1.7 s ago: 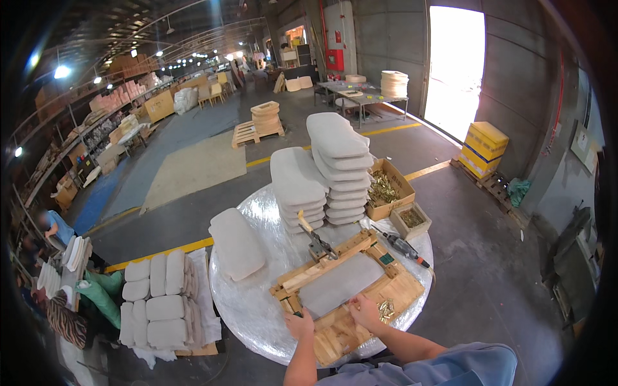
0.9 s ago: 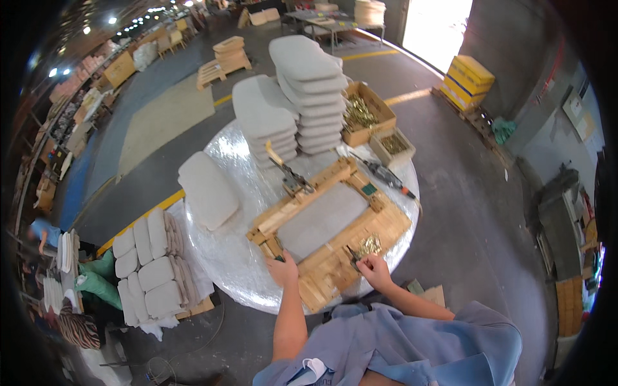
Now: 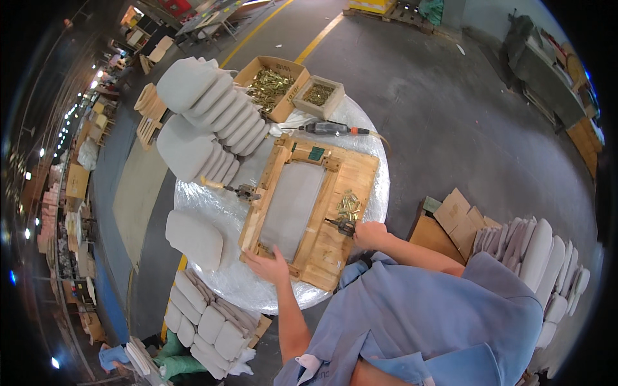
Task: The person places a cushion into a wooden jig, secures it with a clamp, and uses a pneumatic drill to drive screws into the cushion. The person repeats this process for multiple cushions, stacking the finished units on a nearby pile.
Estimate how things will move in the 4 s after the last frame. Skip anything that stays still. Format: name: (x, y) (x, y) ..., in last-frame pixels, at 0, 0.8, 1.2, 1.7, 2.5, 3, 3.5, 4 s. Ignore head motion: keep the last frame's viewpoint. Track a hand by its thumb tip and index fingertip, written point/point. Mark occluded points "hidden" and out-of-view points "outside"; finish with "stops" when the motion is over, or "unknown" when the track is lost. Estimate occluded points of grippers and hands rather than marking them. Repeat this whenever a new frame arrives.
grey cushion: (292, 206) (292, 206) (292, 206) (292, 206) (292, 209) (292, 209) (300, 182) (232, 212)
wooden bar: (266, 198) (288, 216) (282, 266) (266, 291) stops
red-handled toggle clamp: (343, 226) (345, 227) (347, 227) (358, 228) stops
left hand: (273, 246)/(246, 251) (294, 247)/(290, 252) (308, 299)/(303, 300) (295, 298)/(294, 301) (272, 283)/(252, 293) (274, 277)/(253, 284) (272, 271)/(255, 273) (232, 260)/(237, 242)
right hand: (358, 237)/(362, 231) (362, 240)/(363, 233) (360, 240)/(364, 232) (323, 225)/(313, 215) (312, 197)/(326, 199) (298, 186)/(311, 187) (304, 168)/(312, 154) (276, 220)/(259, 220)

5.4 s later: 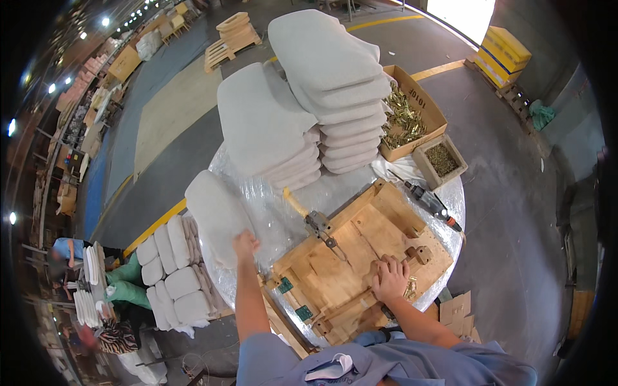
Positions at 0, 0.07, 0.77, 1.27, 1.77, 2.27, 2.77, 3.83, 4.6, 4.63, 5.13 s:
grey cushion: (218, 216) (217, 217) (208, 214) (193, 276) (393, 367) (448, 333) (422, 302) (353, 263) (357, 262) stops
left hand: (233, 218)/(237, 222) (248, 234)/(251, 239) (201, 236)/(207, 233) (217, 360)/(203, 340) (331, 378)/(315, 367) (373, 345)/(367, 335) (347, 310)/(342, 303) (296, 304)/(291, 304) (382, 262)/(367, 253) (384, 250)/(369, 241) (364, 230)/(350, 220)
right hand: (375, 276)/(377, 264) (377, 277)/(380, 264) (373, 272)/(378, 261) (371, 263)/(368, 259) (465, 293)/(455, 300) (498, 265)/(486, 272) (479, 271)/(462, 268) (411, 227)/(397, 230) (400, 203)/(405, 204) (397, 202)/(403, 205) (403, 203)/(407, 208)

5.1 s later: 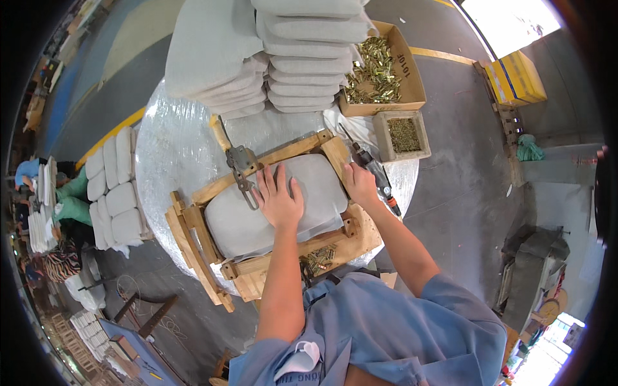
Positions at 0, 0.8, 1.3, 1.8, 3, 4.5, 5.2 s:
wooden jig with hinged flaps: (288, 224) (286, 219) (290, 215) (281, 215) (286, 214) (271, 224) (280, 230)
left hand: (292, 181)/(281, 165) (294, 179)/(281, 164) (297, 176)/(283, 162) (231, 241)/(207, 238) (228, 185)/(222, 178) (234, 199)/(211, 186) (282, 258)/(284, 241)
right hand: (345, 165)/(349, 172) (349, 162)/(352, 169) (349, 159)/(353, 157) (286, 135)/(289, 127) (297, 140)/(301, 132) (301, 177)/(296, 159) (312, 297)/(325, 286)

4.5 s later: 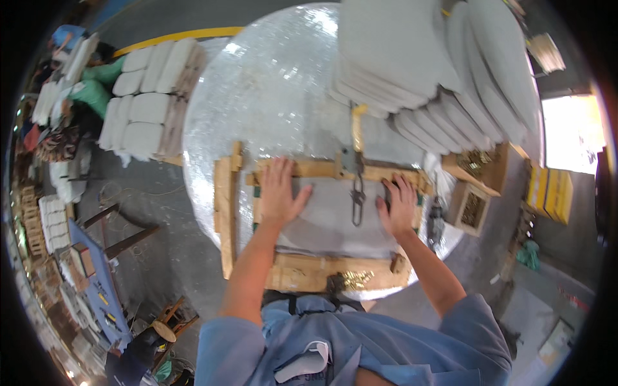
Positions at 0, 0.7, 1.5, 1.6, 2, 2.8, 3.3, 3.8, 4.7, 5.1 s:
left hand: (308, 186)/(288, 160) (323, 263)/(337, 250) (330, 264)/(338, 253) (330, 258)/(336, 246) (329, 257)/(336, 240) (330, 254)/(347, 233) (322, 238)/(330, 216) (313, 227)/(322, 208) (302, 185)/(300, 161) (306, 182)/(304, 158)
right hand: (381, 199)/(387, 181) (323, 305)/(338, 299) (326, 294)/(334, 292) (325, 294)/(333, 292) (331, 304)/(337, 305) (340, 253)/(345, 254) (344, 243)/(348, 245) (342, 248)/(347, 251) (423, 202)/(419, 206) (424, 198)/(427, 200)

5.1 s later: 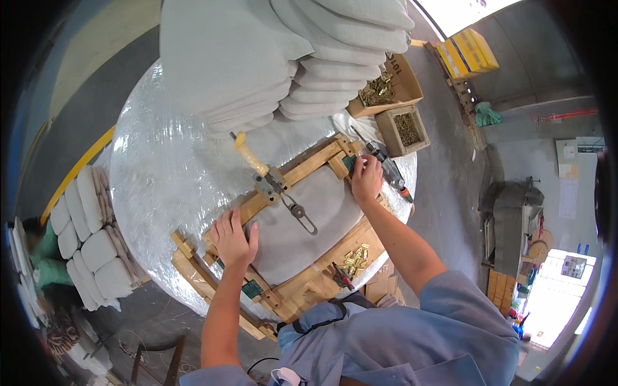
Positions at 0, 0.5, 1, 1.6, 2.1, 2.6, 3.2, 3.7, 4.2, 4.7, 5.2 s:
wooden bar: (205, 285) (205, 285) (205, 285) (205, 285) (205, 285) (215, 290) (248, 271) (277, 217) (281, 213) stops
yellow-handled toggle clamp: (272, 183) (272, 183) (267, 187) (254, 204) (257, 207) (263, 196) (260, 192) (268, 193) (265, 191) (265, 185) (266, 183)
left hand: (254, 226)/(236, 209) (254, 227)/(236, 210) (255, 224)/(237, 208) (258, 220)/(239, 205) (233, 277)/(213, 270) (251, 319)/(241, 317) (233, 297)/(215, 294) (273, 232)/(257, 221) (276, 229)/(259, 218) (277, 224)/(261, 212) (292, 237)/(273, 226)
right hand: (359, 158)/(363, 156) (296, 161)/(298, 148) (250, 137)/(241, 141) (246, 129)/(262, 161) (248, 116)/(264, 145) (245, 112)/(259, 125) (238, 103)/(255, 117) (241, 105)/(258, 112) (239, 107)/(257, 118) (246, 103)/(263, 114) (247, 101)/(263, 114)

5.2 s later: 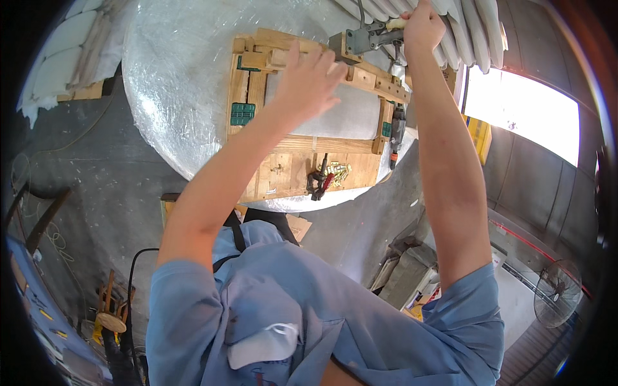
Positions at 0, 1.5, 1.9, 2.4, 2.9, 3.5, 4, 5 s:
yellow-handled toggle clamp: (367, 38) (372, 43) (373, 41) (370, 47) (361, 46) (376, 54) stops
left hand: (335, 93)/(340, 67) (200, 77)/(188, 66) (199, 78)/(187, 67) (199, 82)/(186, 69) (187, 84)/(177, 79) (267, 241)/(261, 236) (292, 236)/(287, 231) (329, 168)/(326, 164)
right hand: outside/(409, 11) outside outside/(366, 0) (354, 3)/(357, 11) (362, 9)/(360, 8) (341, 180)/(337, 171) (337, 172)/(336, 166) (340, 161)/(340, 158)

